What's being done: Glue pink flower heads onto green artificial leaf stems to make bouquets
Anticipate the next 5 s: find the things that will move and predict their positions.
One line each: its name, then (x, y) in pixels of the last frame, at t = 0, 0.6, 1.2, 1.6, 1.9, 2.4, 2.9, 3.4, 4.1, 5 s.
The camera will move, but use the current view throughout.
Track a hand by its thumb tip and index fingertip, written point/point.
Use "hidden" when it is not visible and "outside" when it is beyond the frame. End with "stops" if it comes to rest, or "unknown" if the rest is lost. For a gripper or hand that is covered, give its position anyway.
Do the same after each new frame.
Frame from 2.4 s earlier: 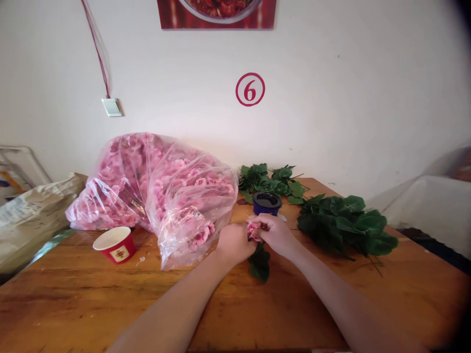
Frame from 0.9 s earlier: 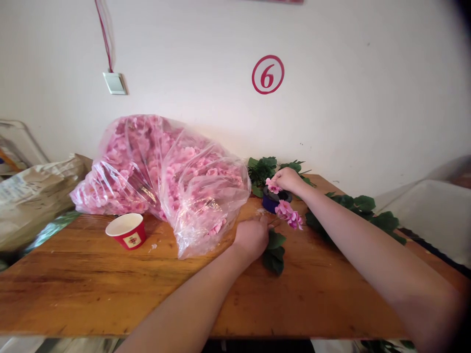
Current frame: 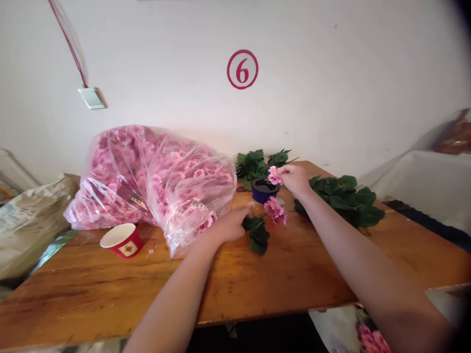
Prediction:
green leafy stem with pink blossoms: (258, 230) (256, 220) (256, 217) (255, 216) (263, 225) (269, 242) (271, 229) (275, 243) stops
left hand: (243, 231)/(255, 220) (244, 223)/(246, 224) (248, 206)/(250, 210) (246, 207)/(242, 196) (259, 217)/(260, 211) (268, 236)/(265, 227) (264, 220)/(268, 219) (276, 239)/(271, 223) (275, 233)/(280, 233) (263, 236)/(274, 229)
right hand: (272, 170)/(275, 175) (282, 175)/(283, 176) (279, 175)/(281, 178) stops

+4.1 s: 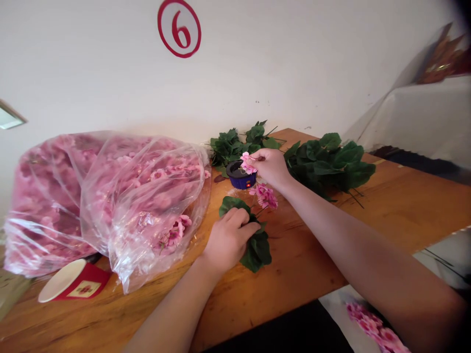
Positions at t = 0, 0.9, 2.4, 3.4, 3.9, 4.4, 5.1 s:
green leafy stem with pink blossoms: (255, 237) (254, 240) (241, 228) (239, 227) stops
pink flower sprig: (248, 163) (248, 163) (240, 189) (241, 194) stops
left hand: (251, 229)/(259, 227) (242, 234)/(251, 224) (231, 218)/(229, 222) stops
right hand: (245, 159)/(247, 163) (245, 160)/(248, 164) (242, 189)/(243, 187) stops

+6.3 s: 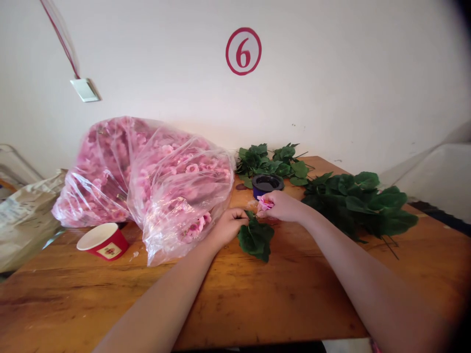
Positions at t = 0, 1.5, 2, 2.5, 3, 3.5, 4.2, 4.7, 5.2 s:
green leafy stem with pink blossoms: (256, 236) (255, 228) (265, 203) (258, 193) (260, 205) (260, 209) (264, 229) (260, 235) (258, 230)
pink flower sprig: (265, 203) (260, 195) (276, 175) (284, 186) (294, 215) (294, 220) (293, 232) (295, 241) (293, 239)
left hand: (249, 222)/(248, 225) (247, 216)/(248, 214) unknown
right hand: (259, 217)/(267, 213) (257, 207)/(261, 204) (269, 182)/(273, 174) (295, 165)/(294, 179) (276, 194)/(279, 199) (273, 201)/(284, 205) (267, 206)/(272, 211) (264, 210)/(273, 215) (263, 212)/(273, 216)

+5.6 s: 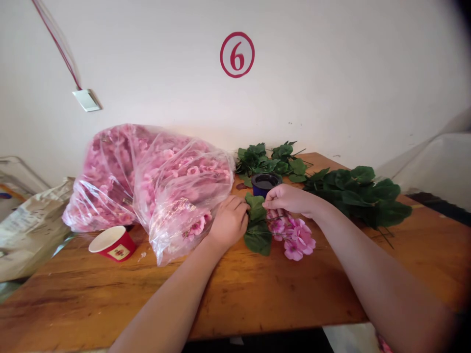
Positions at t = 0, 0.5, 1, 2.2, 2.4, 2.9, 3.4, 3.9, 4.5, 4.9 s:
green leafy stem with pink blossoms: (258, 228) (258, 232) (256, 239) (250, 255) (249, 257) (253, 245) stops
pink flower sprig: (291, 235) (291, 237) (290, 242) (281, 234) (280, 233) (287, 246) (287, 253) stops
pink flower sprig: (198, 225) (198, 225) (198, 225) (185, 241) (195, 237) (252, 205) (245, 199) (252, 191) (244, 203) (242, 206)
left hand: (246, 212)/(252, 211) (258, 216)/(258, 213) (256, 217)/(259, 219) unknown
right hand: (261, 209)/(271, 213) (259, 207)/(267, 212) (259, 214)/(268, 217) (184, 240)/(181, 245) (199, 229)/(190, 233) (253, 206)/(255, 203) (247, 204)/(249, 206) (251, 195)/(253, 201) (250, 207)/(252, 212) (249, 210)/(248, 211)

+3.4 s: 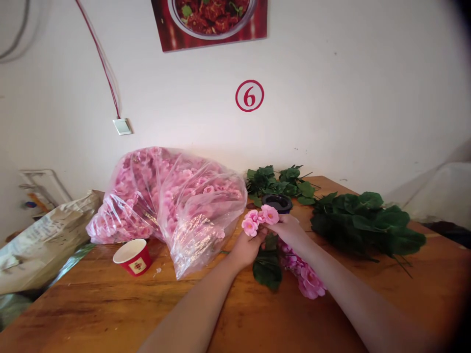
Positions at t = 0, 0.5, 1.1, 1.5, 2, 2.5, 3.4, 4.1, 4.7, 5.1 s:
pink flower sprig: (304, 276) (305, 275) (306, 277) (306, 279) (305, 278) (308, 281) (307, 284) stops
pink flower sprig: (260, 219) (266, 211) (258, 222) (256, 225) (259, 220) (264, 210) (264, 215) stops
left hand: (268, 230)/(270, 236) (265, 225)/(266, 241) (265, 230)/(267, 241) (263, 231)/(265, 250) (268, 231)/(267, 242) (259, 224)/(268, 234) (261, 226)/(265, 234) (258, 225)/(261, 231) stops

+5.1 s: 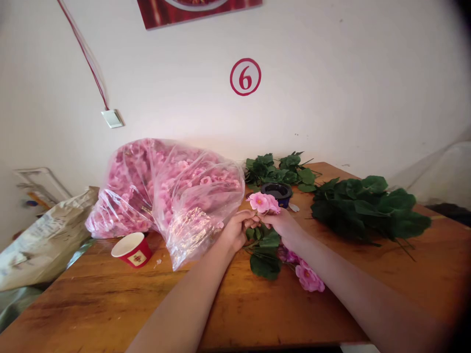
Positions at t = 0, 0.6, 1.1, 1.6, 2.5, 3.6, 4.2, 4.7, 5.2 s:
pink flower sprig: (305, 273) (306, 271) (307, 269) (307, 267) (307, 268) (306, 269) (306, 269) (307, 262) (307, 266)
pink flower sprig: (263, 203) (264, 198) (264, 194) (258, 195) (265, 204) (255, 215) (258, 220) (283, 190) (286, 179)
left hand: (255, 213)/(257, 219) (254, 210)/(258, 216) (256, 217)/(261, 215) (262, 215)/(263, 223) (269, 220)/(267, 223) (262, 223)/(264, 231) (264, 228)/(267, 228) (275, 229)/(269, 229) (276, 237)/(271, 237)
right hand: (257, 216)/(265, 220) (258, 210)/(261, 212) (262, 204)/(263, 209) (256, 218)/(252, 211) (263, 208)/(256, 200) (257, 218)/(252, 218) (259, 222)/(256, 226) (282, 190)/(282, 191) (284, 178)/(284, 180)

